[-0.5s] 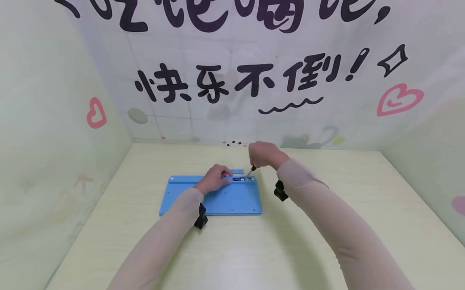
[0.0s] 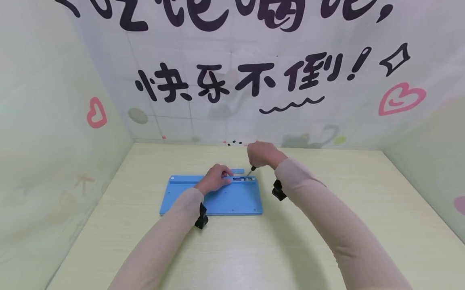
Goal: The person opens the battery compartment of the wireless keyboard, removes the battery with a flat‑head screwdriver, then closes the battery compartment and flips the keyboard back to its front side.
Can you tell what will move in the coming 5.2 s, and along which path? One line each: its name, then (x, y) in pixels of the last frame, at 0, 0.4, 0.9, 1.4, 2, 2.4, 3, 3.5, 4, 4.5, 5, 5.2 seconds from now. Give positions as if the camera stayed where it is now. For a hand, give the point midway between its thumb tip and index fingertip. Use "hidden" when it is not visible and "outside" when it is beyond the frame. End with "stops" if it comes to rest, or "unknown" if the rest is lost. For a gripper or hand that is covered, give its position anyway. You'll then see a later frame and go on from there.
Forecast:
yellow-handled screwdriver: (254, 167) (262, 169) (268, 177) (269, 183) (282, 188) (285, 190) (285, 191) (283, 191) (280, 193) (280, 181) stops
left hand: (233, 179) (233, 179) (233, 179) (235, 179) (243, 182) (243, 183) (245, 184) (244, 183) (243, 181) stops
right hand: (256, 164) (261, 171) (266, 180) (267, 187) (273, 189) (275, 191) (277, 194) (278, 195) (278, 194) (276, 190) (258, 195) (256, 196)

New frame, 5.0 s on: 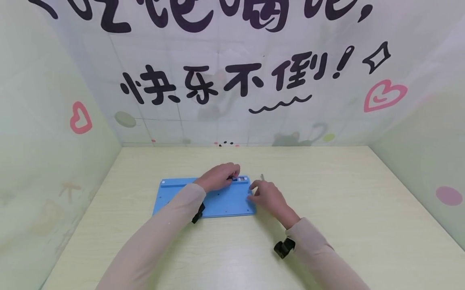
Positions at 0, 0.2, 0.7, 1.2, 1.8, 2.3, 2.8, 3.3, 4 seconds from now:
small black battery: (232, 178) (232, 178) (230, 172) (223, 167) (212, 170) (211, 171) hidden hidden hidden
left hand: (235, 180) (235, 179) (236, 174) (229, 169) (216, 172) (214, 174) (215, 173) (217, 177) (215, 180)

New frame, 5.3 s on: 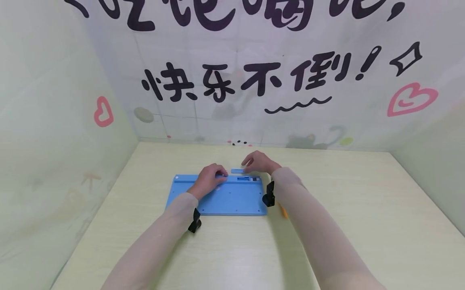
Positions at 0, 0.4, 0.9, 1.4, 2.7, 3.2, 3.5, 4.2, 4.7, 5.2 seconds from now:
blue battery cover: (238, 171) (238, 171) (238, 170) (242, 172) (244, 178) stops
left hand: (228, 177) (228, 177) (228, 177) (228, 177) (228, 178) (228, 178) (228, 178) (228, 177) (228, 177) (215, 176)
right hand: (244, 169) (241, 170) (241, 171) (245, 171) (248, 177) (248, 176) (247, 176) (247, 177) (247, 177) (250, 179)

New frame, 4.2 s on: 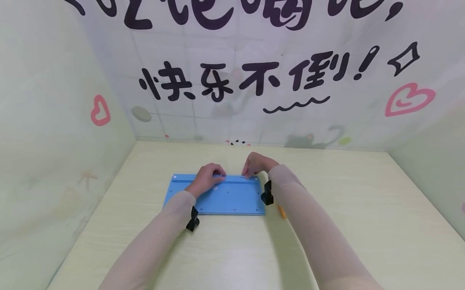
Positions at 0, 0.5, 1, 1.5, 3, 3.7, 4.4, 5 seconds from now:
blue wireless keyboard: (214, 195) (214, 195) (214, 195) (214, 195) (214, 195) (214, 195) (214, 189) (210, 184)
blue battery cover: (243, 178) (243, 178) (244, 178) (244, 178) (244, 178) (244, 177) (245, 171) (243, 169)
left hand: (226, 177) (226, 177) (213, 176) (192, 184) (174, 192) (173, 192) (169, 183) (165, 175)
right hand: (246, 177) (245, 176) (249, 179) (254, 188) (256, 197) (257, 194) (259, 189) (257, 187)

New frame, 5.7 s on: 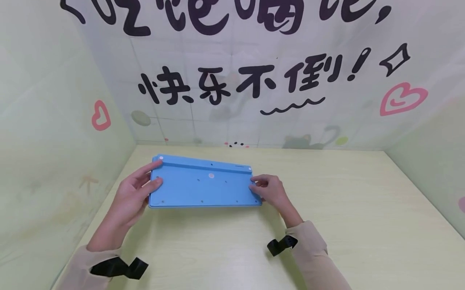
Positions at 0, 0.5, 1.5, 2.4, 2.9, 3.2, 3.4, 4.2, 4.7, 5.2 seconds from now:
blue wireless keyboard: (206, 183) (203, 180) (205, 178) (208, 153) (223, 153) (231, 152) (237, 150) (248, 143) stops
left hand: (161, 170) (157, 167) (165, 164) (196, 129) (214, 121) (222, 130) (223, 141) (213, 173) (208, 177) (199, 177)
right hand: (252, 184) (244, 185) (216, 194) (226, 174) (232, 173) (237, 172) (241, 170) (251, 161) (254, 157) (257, 156)

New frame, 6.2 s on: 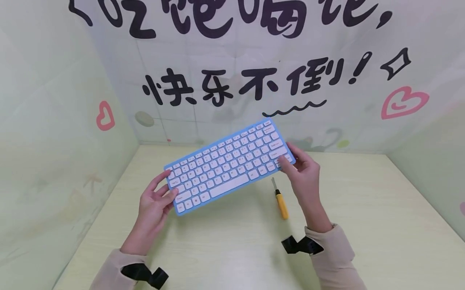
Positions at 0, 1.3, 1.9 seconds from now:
blue wireless keyboard: (229, 167) (214, 190) (214, 196)
right hand: (284, 150) (258, 187) (256, 193)

